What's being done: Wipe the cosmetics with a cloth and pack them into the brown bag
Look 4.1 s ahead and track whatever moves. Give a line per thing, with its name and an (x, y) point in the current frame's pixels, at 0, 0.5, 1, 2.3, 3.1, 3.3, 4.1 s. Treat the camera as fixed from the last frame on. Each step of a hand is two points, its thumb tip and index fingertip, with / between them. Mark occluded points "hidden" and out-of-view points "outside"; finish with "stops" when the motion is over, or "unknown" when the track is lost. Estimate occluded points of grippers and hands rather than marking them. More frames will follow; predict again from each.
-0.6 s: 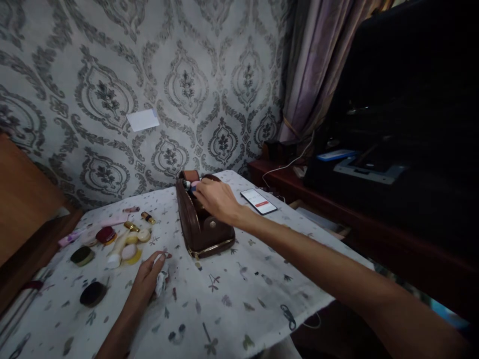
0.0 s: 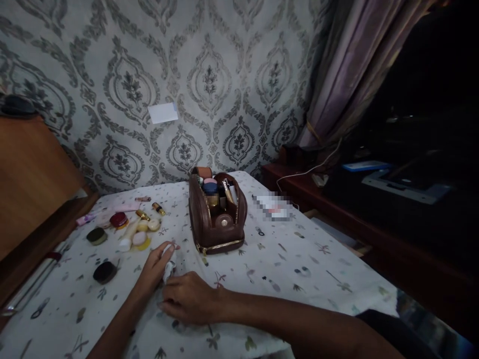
white cloth: (169, 265) (162, 255) (154, 254) (62, 258) hidden hidden hidden
left hand: (177, 245)/(179, 250) (166, 237)/(169, 242) (160, 234)/(162, 241) (69, 253)/(77, 247) (131, 236)/(123, 233) (128, 238)/(120, 236) (110, 217)/(104, 211)
right hand: (160, 307)/(169, 305) (151, 297)/(149, 294) (155, 289)/(152, 293) (156, 282)/(153, 291) (158, 281)/(155, 289) stops

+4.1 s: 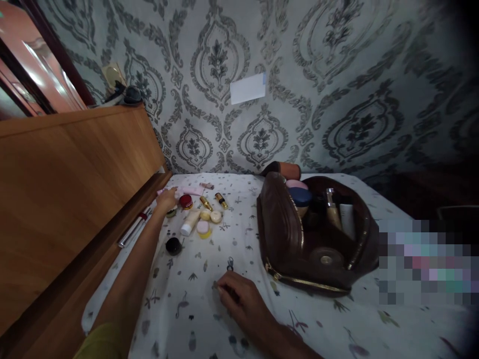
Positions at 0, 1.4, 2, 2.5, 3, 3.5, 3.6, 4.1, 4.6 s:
white cloth: hidden (215, 269) (219, 271) (208, 254) (216, 244) (223, 252) (218, 248) (227, 246) (224, 247)
clear jar with pink lid: (175, 196) (220, 263) (227, 279) (224, 270) (225, 265) (233, 267) (230, 268) (239, 254) (237, 253)
left hand: (180, 198)/(176, 191) (224, 266)/(214, 245) (227, 239)/(218, 254) (220, 231)/(217, 238) (217, 235)/(223, 239) (232, 249)/(231, 244) (224, 242)/(227, 246) (241, 270)/(227, 229) (239, 268)/(223, 230)
right hand: (220, 287)/(218, 298) (247, 267)/(222, 261) (250, 278)/(225, 262) (238, 285)/(223, 253) (222, 284)/(228, 244) (223, 281)/(234, 247) (220, 285)/(231, 249) (247, 261)/(241, 243) (247, 257)/(243, 246)

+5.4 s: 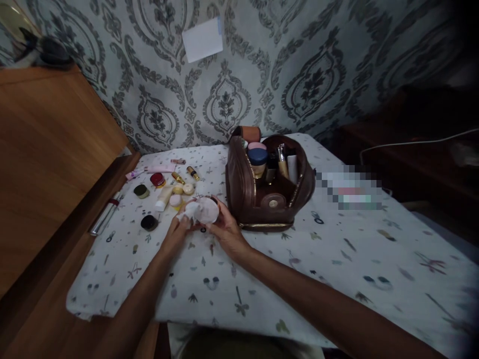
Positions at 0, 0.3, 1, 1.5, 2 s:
white cloth: (191, 211) (190, 215) (190, 218) (193, 225) (195, 231)
clear jar with pink lid: (207, 211) (201, 211) (202, 223) (199, 232) (211, 238)
left hand: (188, 212)/(196, 202) (187, 206)/(196, 201) (197, 218)/(198, 203) (195, 224)/(196, 215) (202, 232)/(202, 215)
right hand: (204, 224)/(210, 195) (205, 219)/(199, 203) (198, 236)/(200, 202) (194, 246)/(195, 212) (211, 258)/(203, 220)

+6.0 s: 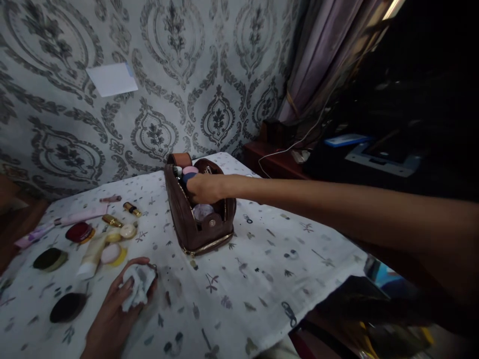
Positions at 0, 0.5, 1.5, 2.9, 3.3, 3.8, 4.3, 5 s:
white cloth: (138, 284) (136, 281) (137, 281) (79, 240) hidden hidden hidden hidden
left hand: (141, 279)/(143, 264) (136, 271)/(134, 263) (142, 275)/(148, 265) (89, 233)/(94, 237) (93, 223)/(99, 218) (55, 219)/(60, 217) (70, 219)/(73, 215) unknown
right hand: (178, 187)/(184, 183) (168, 351)/(166, 345) (151, 315)/(166, 320) (108, 308)/(121, 318) (106, 310)/(112, 319) (110, 309)/(112, 318) (109, 310)/(117, 312) (112, 307)/(110, 316)

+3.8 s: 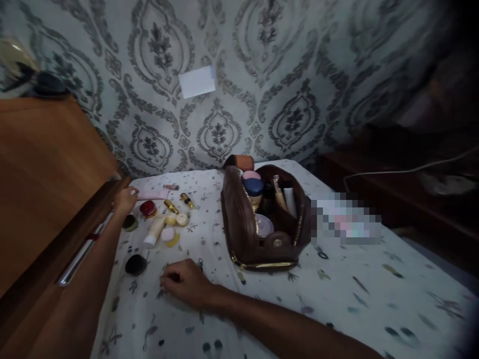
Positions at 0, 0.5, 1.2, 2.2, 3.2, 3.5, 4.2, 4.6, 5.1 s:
white cloth: hidden hidden hidden hidden (179, 250) (180, 249) (182, 247) (180, 250) (190, 251)
small gold bottle: (171, 206) (171, 206) hidden (198, 237) (193, 269) (192, 270) (201, 255) (199, 258) (210, 254)
right hand: (165, 283)/(166, 292) (164, 284)/(169, 288) (166, 282)/(164, 289) (199, 233)/(199, 237) (191, 280)/(184, 267) (190, 280)/(182, 265) (196, 258)/(197, 251) (191, 264)/(194, 253) (195, 257)/(204, 254)

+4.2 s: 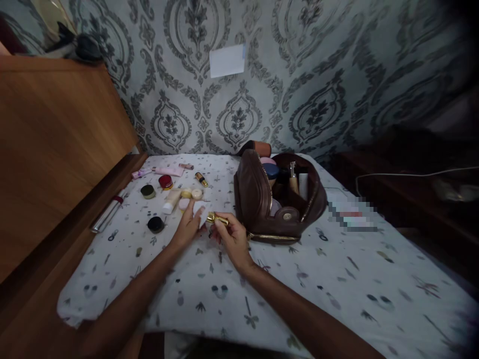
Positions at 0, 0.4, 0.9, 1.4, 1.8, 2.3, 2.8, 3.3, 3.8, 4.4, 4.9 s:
white cloth: (201, 212) (200, 214) (207, 216) (203, 219) (200, 211) (201, 217) (192, 215) (201, 218) (205, 222) (210, 224) (211, 227)
small gold bottle: (218, 219) (216, 221) (226, 219) (218, 213) (216, 215) (209, 232) (217, 225) (289, 169) (278, 184) hidden hidden
left hand: (207, 207)/(204, 207) (206, 205)/(203, 216) (210, 211)/(209, 211) (210, 210)/(212, 214) (200, 210)/(202, 198) (206, 213)/(205, 215) (195, 206)/(190, 201) (205, 214)/(203, 215) (209, 216)/(208, 218) (213, 217)/(211, 221) (214, 220)/(212, 221)
right hand: (215, 220)/(213, 217) (210, 224)/(211, 218) (215, 219)/(220, 219) (212, 222)/(216, 220) (211, 224)/(217, 221) (205, 236)/(208, 233) (224, 232)/(219, 203) (289, 168)/(287, 150) (284, 185)/(274, 177) (278, 189)/(264, 185) (282, 190)/(281, 196)

